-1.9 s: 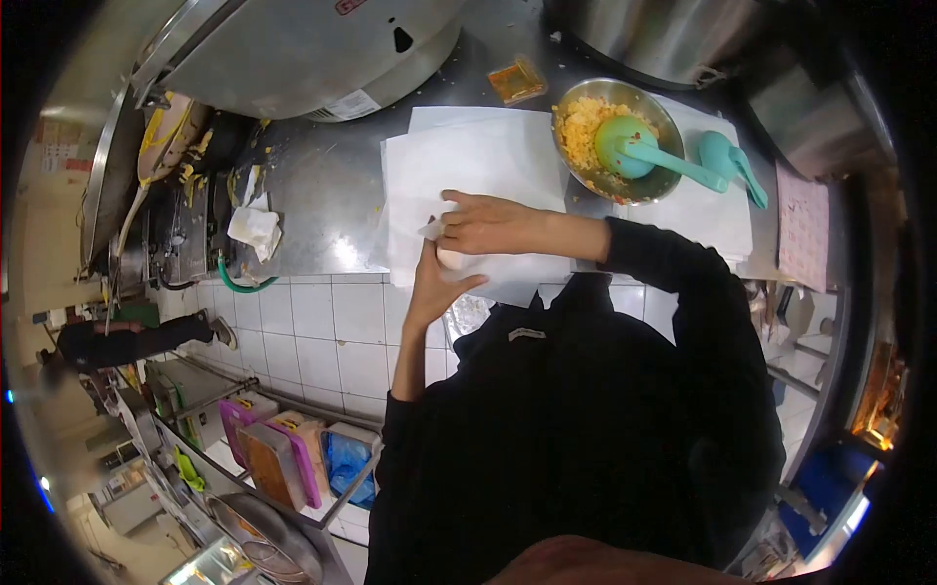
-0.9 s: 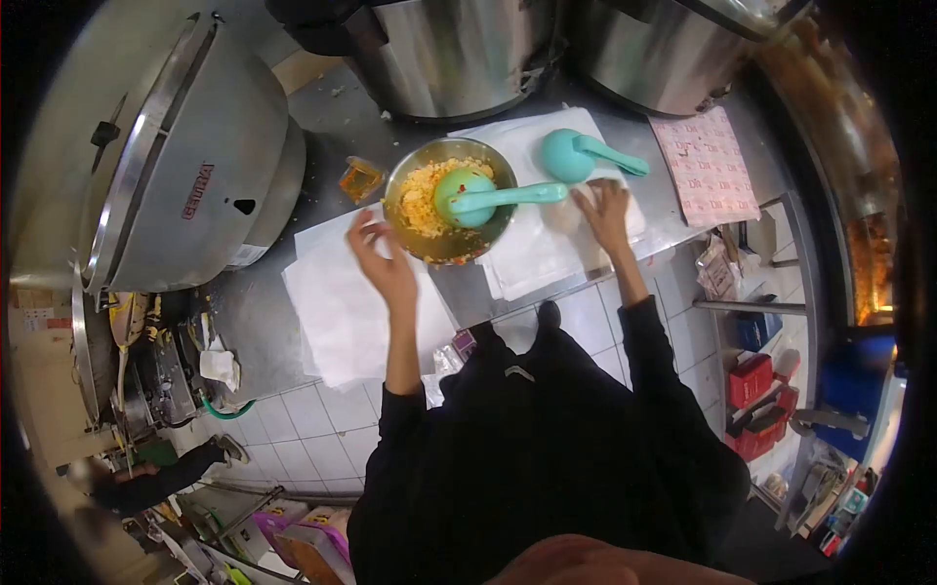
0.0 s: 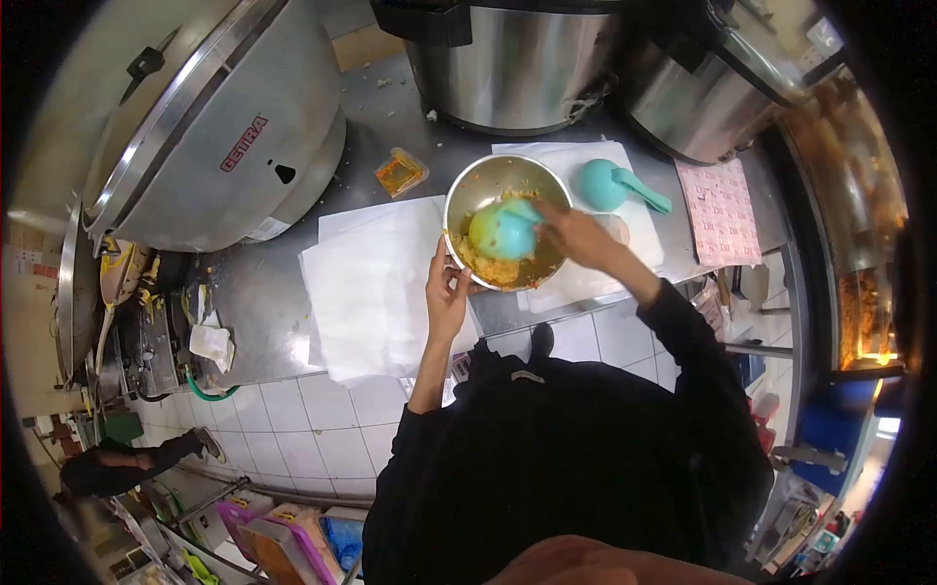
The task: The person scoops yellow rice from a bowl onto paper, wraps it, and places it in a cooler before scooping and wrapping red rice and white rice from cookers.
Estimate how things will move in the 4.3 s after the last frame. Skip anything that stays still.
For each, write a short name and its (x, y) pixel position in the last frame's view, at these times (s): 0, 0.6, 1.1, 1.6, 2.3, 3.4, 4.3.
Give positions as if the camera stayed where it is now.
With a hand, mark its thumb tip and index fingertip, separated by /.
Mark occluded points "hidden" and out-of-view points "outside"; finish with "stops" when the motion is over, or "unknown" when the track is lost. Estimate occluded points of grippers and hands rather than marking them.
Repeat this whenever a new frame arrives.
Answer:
steel mixing bowl: (507, 222) (519, 210) (528, 207) (500, 210) (465, 226) stops
yellow-stained teal rice scoop: (515, 230) (531, 238) (530, 219) (529, 201) (406, 266) (441, 227) (491, 232)
left hand: (470, 268)/(444, 235) (504, 253)/(473, 218) (518, 235)/(487, 197) (482, 249)/(452, 221) (395, 336)/(334, 330) (424, 363)/(426, 340) (402, 363)/(399, 358)
right hand: (536, 227)/(531, 192) (547, 233)/(549, 213) (541, 212)/(536, 222) (552, 201)/(553, 219) (414, 272)/(414, 266) (449, 241)/(449, 208) (444, 329)/(415, 307)

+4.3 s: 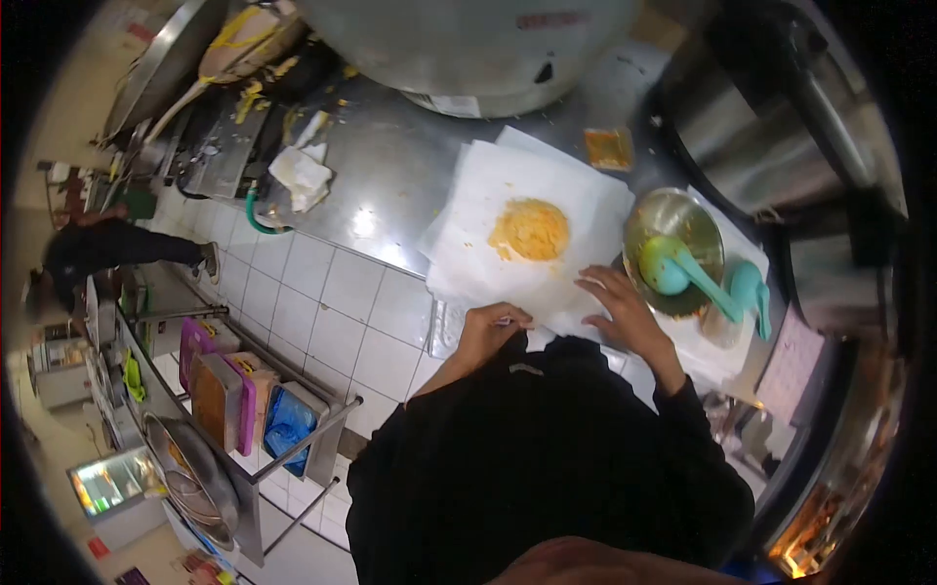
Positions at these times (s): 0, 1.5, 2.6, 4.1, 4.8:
white paper wrapper for yellow rice: (527, 237) (502, 238) (508, 271) (509, 256) (491, 283)
left hand: (523, 323)/(524, 317) (544, 298)/(530, 256) (486, 291)/(480, 275) (482, 258)/(509, 229) (504, 324)/(507, 253)
right hand: (590, 321)/(582, 285) (500, 211)/(492, 182) (553, 268)/(552, 256) (547, 256)/(538, 240) (528, 278)/(514, 253)

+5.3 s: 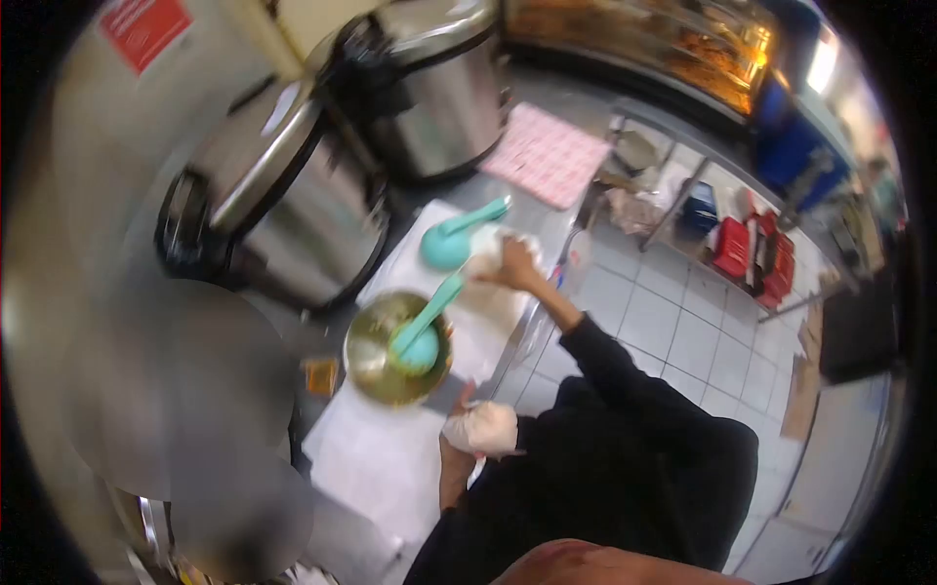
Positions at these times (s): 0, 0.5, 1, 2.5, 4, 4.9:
rice parcel in white paper: (495, 253) (498, 266) (854, 221) (814, 147) hidden hidden
white paper wrapper for yellow rice: (485, 429) (543, 356) (813, 161) (820, 112) hidden hidden
steel mixing bowl: (398, 350) (398, 350) (398, 350) (398, 350) (398, 350) (415, 329)
yellow-stained teal rice scoop: (422, 333) (422, 333) (422, 333) (422, 333) (422, 333) (444, 337)
left hand: (493, 455)/(467, 406) (526, 371)/(534, 338) (813, 149)/(807, 153) (826, 109)/(816, 103) (822, 164)/(816, 159) (376, 389)/(380, 377)
right hand: (474, 282)/(496, 233) (502, 283)/(500, 250) (862, 222)/(855, 213) (812, 142)/(819, 151) (838, 150)/(833, 142) (441, 259)/(442, 263)

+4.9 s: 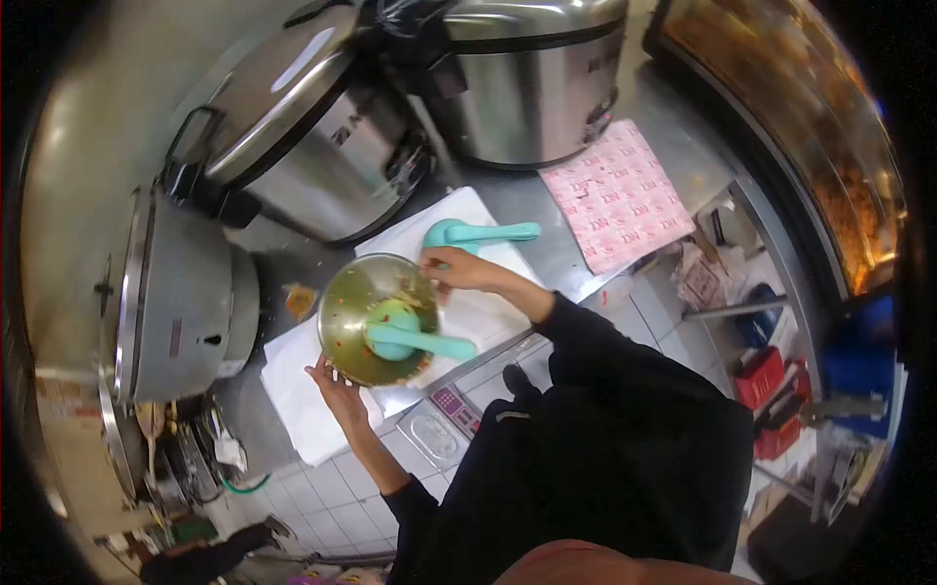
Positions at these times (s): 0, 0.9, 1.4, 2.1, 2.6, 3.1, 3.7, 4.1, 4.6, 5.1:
steel mixing bowl: (379, 319) (674, 107) stops
yellow-stained teal rice scoop: (406, 335) (673, 120) stops
clean teal rice scoop: (461, 238) (461, 238) (461, 238) (461, 238) (453, 248) outside (466, 48) (491, 57) (534, 38) (483, 2)
steel rice cooker lid: (520, 15) outside outside outside stops
left hand: (310, 366)/(328, 347) outside unknown
right hand: (428, 274)/(428, 276) (727, 45)/(728, 28) unknown

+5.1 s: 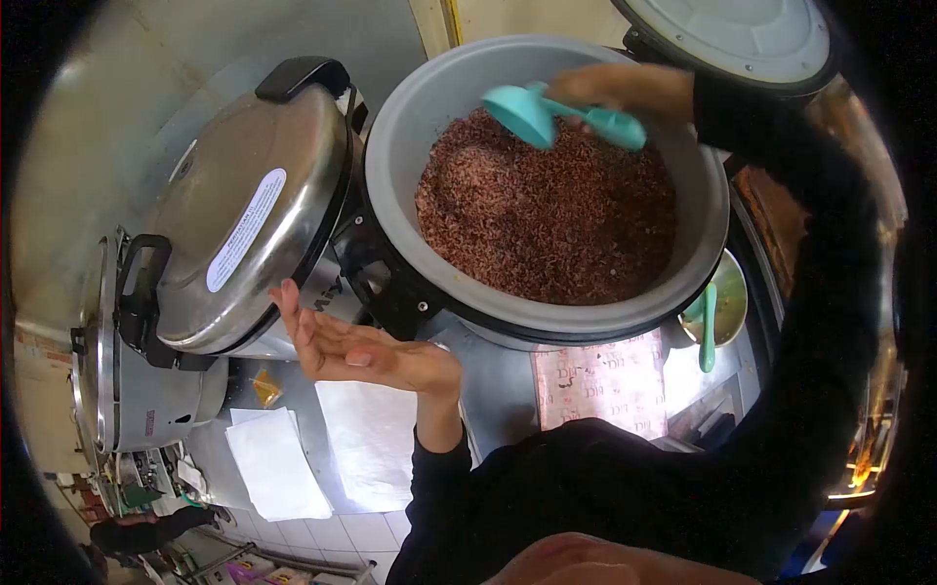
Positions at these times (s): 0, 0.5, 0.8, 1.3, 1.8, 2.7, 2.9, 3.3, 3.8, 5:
clean teal rice scoop: (533, 114) (463, 190) (470, 210) (539, 214) (756, 302) (497, 115) (521, 130) (459, 172) (481, 224) (556, 414)
left hand: (344, 361)/(301, 311) (357, 341)/(316, 296) (370, 332)/(323, 287) (392, 370)/(351, 337) (567, 393)/(534, 383) (469, 410)/(452, 401) (398, 387)/(355, 366) (371, 331)/(305, 269) (375, 318)/(316, 261) (546, 473)/(503, 443)
right hand: (539, 106)/(548, 117) (468, 172)/(477, 180) (493, 199)/(506, 207) (587, 223)/(606, 233) (767, 321)/(744, 360) (516, 109)/(520, 102) (532, 109)/(534, 124) (481, 150)/(486, 164) (517, 218)/(529, 224) (564, 440)/(559, 409)

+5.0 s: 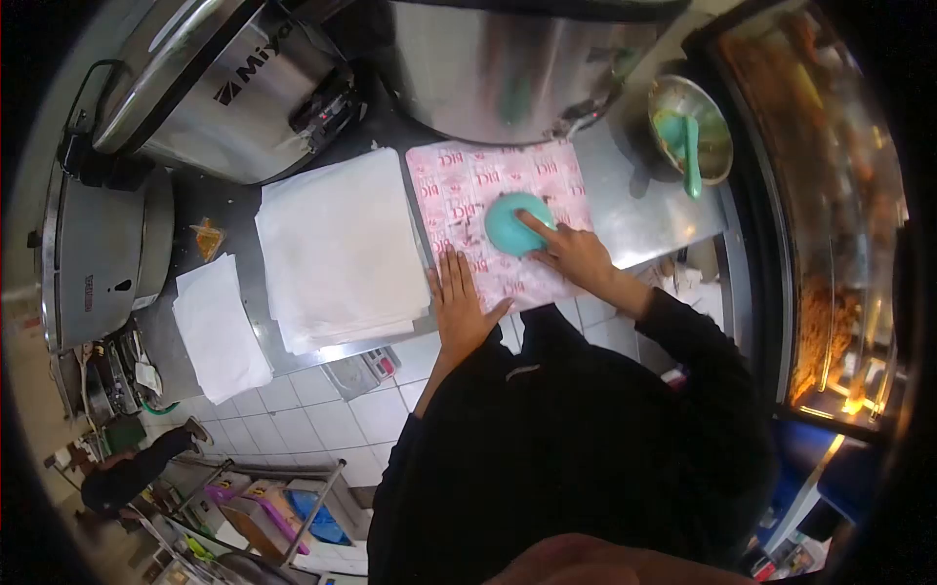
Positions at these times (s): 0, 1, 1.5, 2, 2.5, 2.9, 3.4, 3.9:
clean teal rice scoop: (521, 225) (624, 169) (633, 175) stops
pink printed rice wrapper: (498, 222) (503, 223) (505, 226) (501, 235) (507, 229) (497, 228) (503, 239) (510, 253)
left hand: (511, 299)/(458, 255) (476, 311)/(475, 293) (464, 278)/(465, 265) (442, 272)/(442, 259) (482, 260)/(474, 240) (421, 205)/(415, 198) (521, 283)/(509, 252) (516, 281)/(502, 256)
right hand: (532, 252)/(524, 205) (635, 188)/(648, 164) (598, 250)/(594, 238) (584, 234)/(581, 237) (525, 273)/(514, 247) (521, 237)/(500, 222) (519, 218)/(513, 210) (547, 264)/(542, 244)

